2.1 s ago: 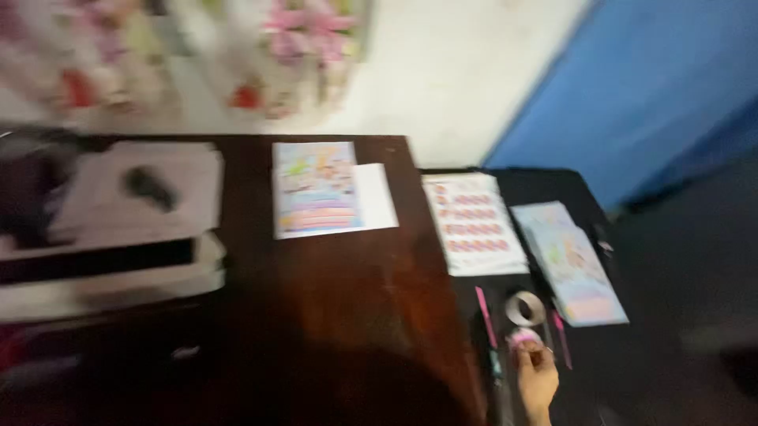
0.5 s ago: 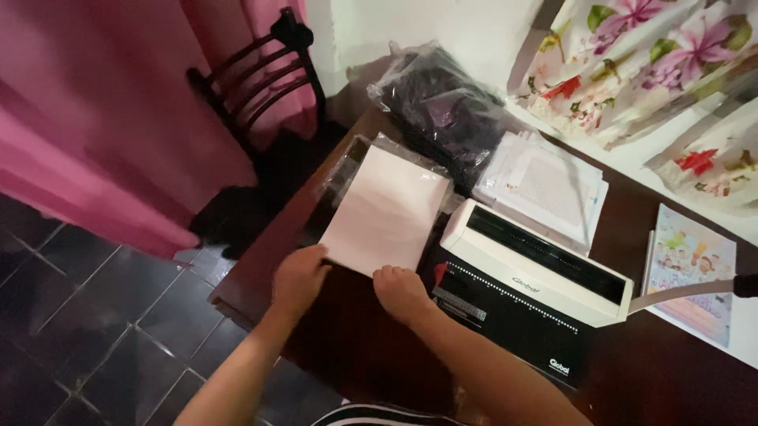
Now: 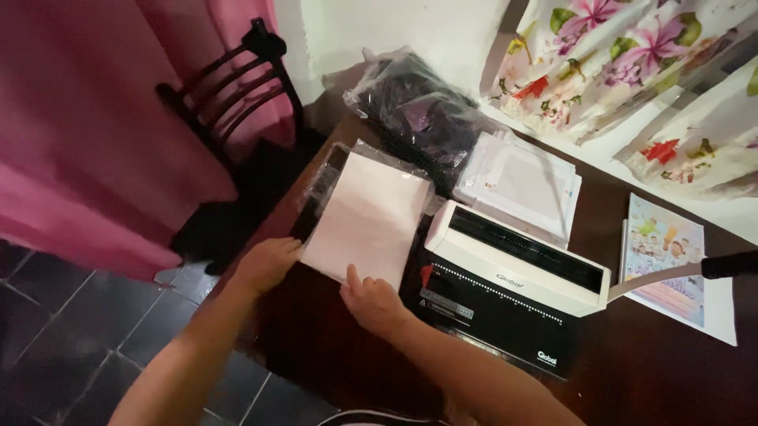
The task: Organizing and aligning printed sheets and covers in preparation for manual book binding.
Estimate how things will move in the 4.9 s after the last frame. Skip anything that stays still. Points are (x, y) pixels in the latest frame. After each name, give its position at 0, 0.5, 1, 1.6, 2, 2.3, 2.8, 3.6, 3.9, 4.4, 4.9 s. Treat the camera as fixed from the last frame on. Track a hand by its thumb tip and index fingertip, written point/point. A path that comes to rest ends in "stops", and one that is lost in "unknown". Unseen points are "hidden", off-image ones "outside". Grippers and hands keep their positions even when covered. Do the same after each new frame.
translucent plastic cover sheet: (370, 218) (374, 216) (322, 289) (654, 378) (602, 340) (568, 336) (548, 308) (511, 317) (513, 307) (541, 334) (565, 342)
black cover sheet: hidden (299, 253) (276, 321) (346, 271) (569, 353) (550, 351) (538, 319) (510, 322) (511, 312) (540, 337) (564, 344)
left hand: (292, 261)/(302, 247) (284, 269)/(291, 260) (209, 330)/(218, 320) (296, 244)/(327, 242) (470, 269)/(516, 285) (489, 292)/(538, 276) (482, 290)/(473, 267) (460, 294)/(460, 278) (457, 298)/(453, 280) (468, 323)/(467, 297) (482, 330)/(482, 298)
right hand: (355, 298)/(350, 283) (359, 290)/(367, 286) (370, 343)/(366, 329) outside (683, 363)/(687, 369) (642, 349)/(648, 359) (597, 359)/(610, 351) (561, 354)/(560, 349) (561, 352)/(562, 344) (607, 399)/(605, 383) (627, 415)/(626, 402)

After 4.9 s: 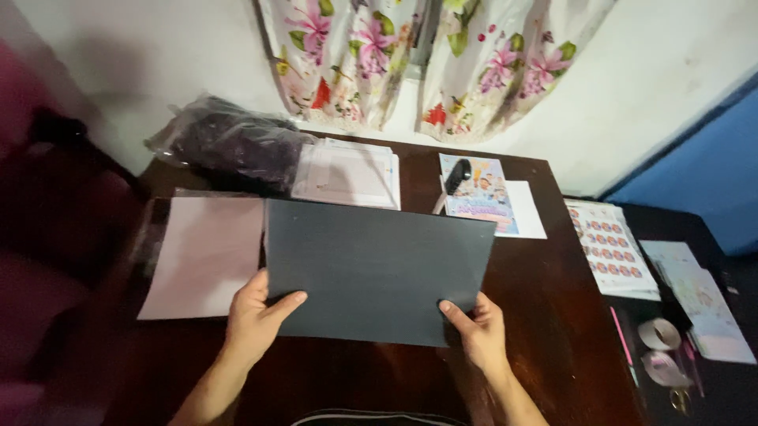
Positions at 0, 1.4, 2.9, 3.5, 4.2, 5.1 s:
translucent plastic cover sheet: (377, 272) (383, 263) (362, 314) (346, 302) (343, 301) (344, 310)
black cover sheet: (377, 275) (383, 263) (362, 314) (346, 302) (343, 301) (344, 310)
left hand: (301, 295)/(296, 269) (301, 290)/(296, 269) (314, 327)/(287, 301) (300, 309)/(288, 288) (330, 350)/(333, 293) (331, 338)/(350, 306)
right hand: (444, 305)/(443, 295) (452, 298)/(450, 287) (412, 321)/(419, 308) (392, 307)/(408, 281) (386, 307)/(406, 280) (433, 165)/(449, 169)

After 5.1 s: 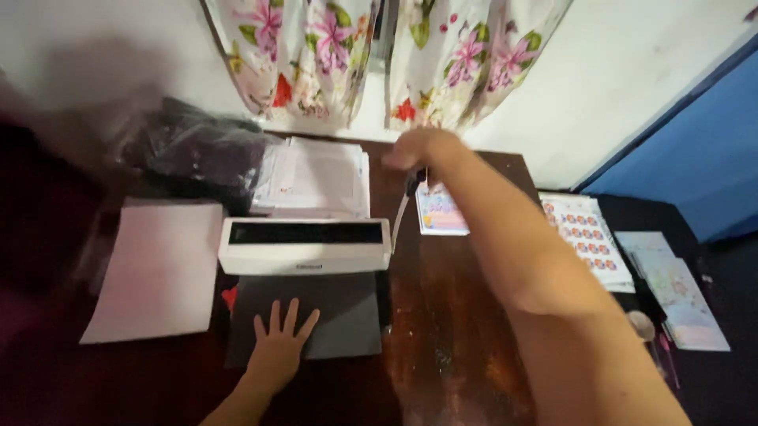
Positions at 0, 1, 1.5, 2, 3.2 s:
translucent plastic cover sheet: (310, 316) (313, 305) (308, 309) (309, 318) (531, 322)
black cover sheet: (310, 316) (308, 302) (304, 305) (306, 316) (557, 324)
binding machine lever with black grip: (412, 183) (412, 320) (426, 281) (408, 179) (382, 173)
left hand: (297, 346)/(316, 311) (302, 331)/(316, 299) (298, 338)/(314, 304) (298, 342)/(312, 310) (516, 371)/(519, 317)
right hand: (391, 165)/(410, 169) (411, 326)/(418, 301) (418, 299)/(415, 269) (389, 186)/(424, 161) (531, 355)/(522, 331)

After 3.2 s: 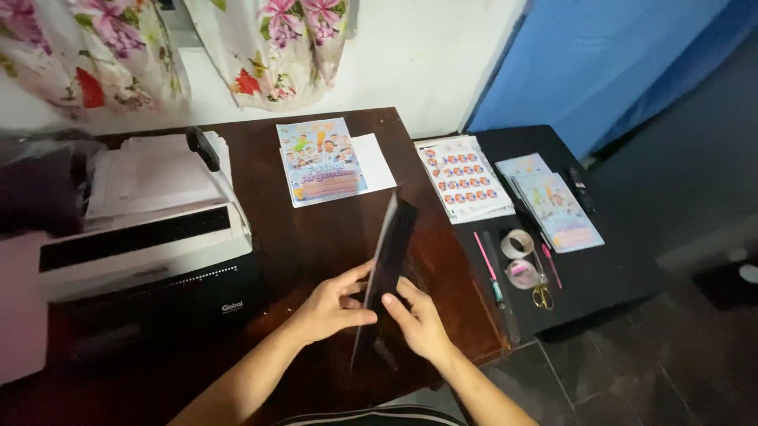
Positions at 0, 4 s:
translucent plastic cover sheet: (380, 266) (322, 263)
black cover sheet: (392, 263) (431, 247)
right hand: (385, 298)/(379, 277) (327, 182)/(328, 180)

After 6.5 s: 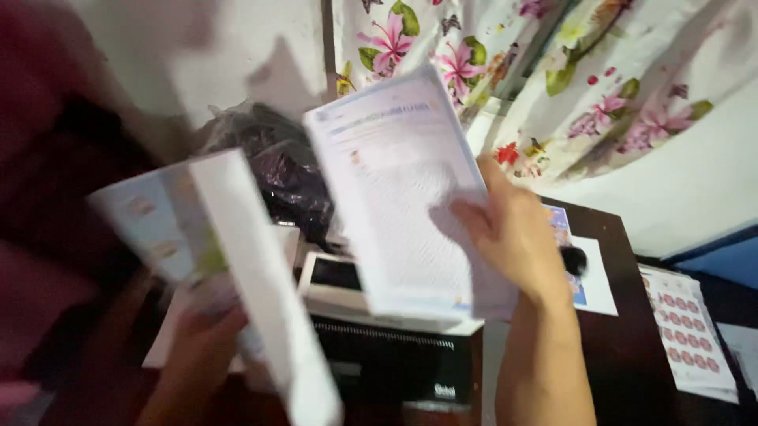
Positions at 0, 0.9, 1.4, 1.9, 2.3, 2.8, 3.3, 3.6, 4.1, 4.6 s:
Futbol Argentino printed cover: (207, 266) outside outside outside outside outside outside outside outside outside
bundle of white printed pages: (409, 195) outside outside outside outside outside outside outside outside outside
left hand: (247, 320)/(255, 298) outside/(538, 411) outside/(535, 415) outside/(573, 416) outside/(576, 419) outside outside outside outside outside
right hand: (456, 208)/(468, 175) outside outside outside outside outside outside outside outside outside

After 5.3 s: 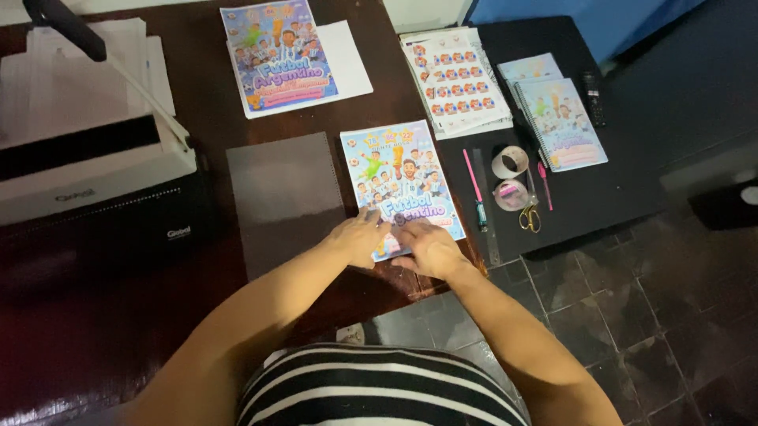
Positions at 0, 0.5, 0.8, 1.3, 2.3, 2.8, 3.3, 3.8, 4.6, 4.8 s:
Futbol Argentino printed cover: (399, 187) (404, 196) (402, 194) (401, 194) (441, 192) (425, 182) (434, 176) (396, 191) (375, 211) (375, 212)
bundle of white printed pages: (399, 189) (405, 196) (405, 191) (406, 190) (429, 211) stops
left hand: (366, 264)/(383, 227) (380, 234)/(360, 204) (381, 234)/(370, 209) (382, 235)/(370, 210) (391, 187)/(386, 172) (392, 186)/(388, 168) (393, 187)/(390, 175) (372, 196)/(350, 159) (394, 231)/(388, 224) (392, 232)/(386, 227)
right hand: (396, 259)/(401, 236) (439, 206)/(459, 197) (438, 204)/(453, 197) (443, 203)/(456, 196) (450, 201)/(456, 188) (446, 203)/(448, 190) (447, 199)/(450, 188) (432, 209)/(436, 184) (383, 257)/(403, 211) (382, 259)/(402, 212)

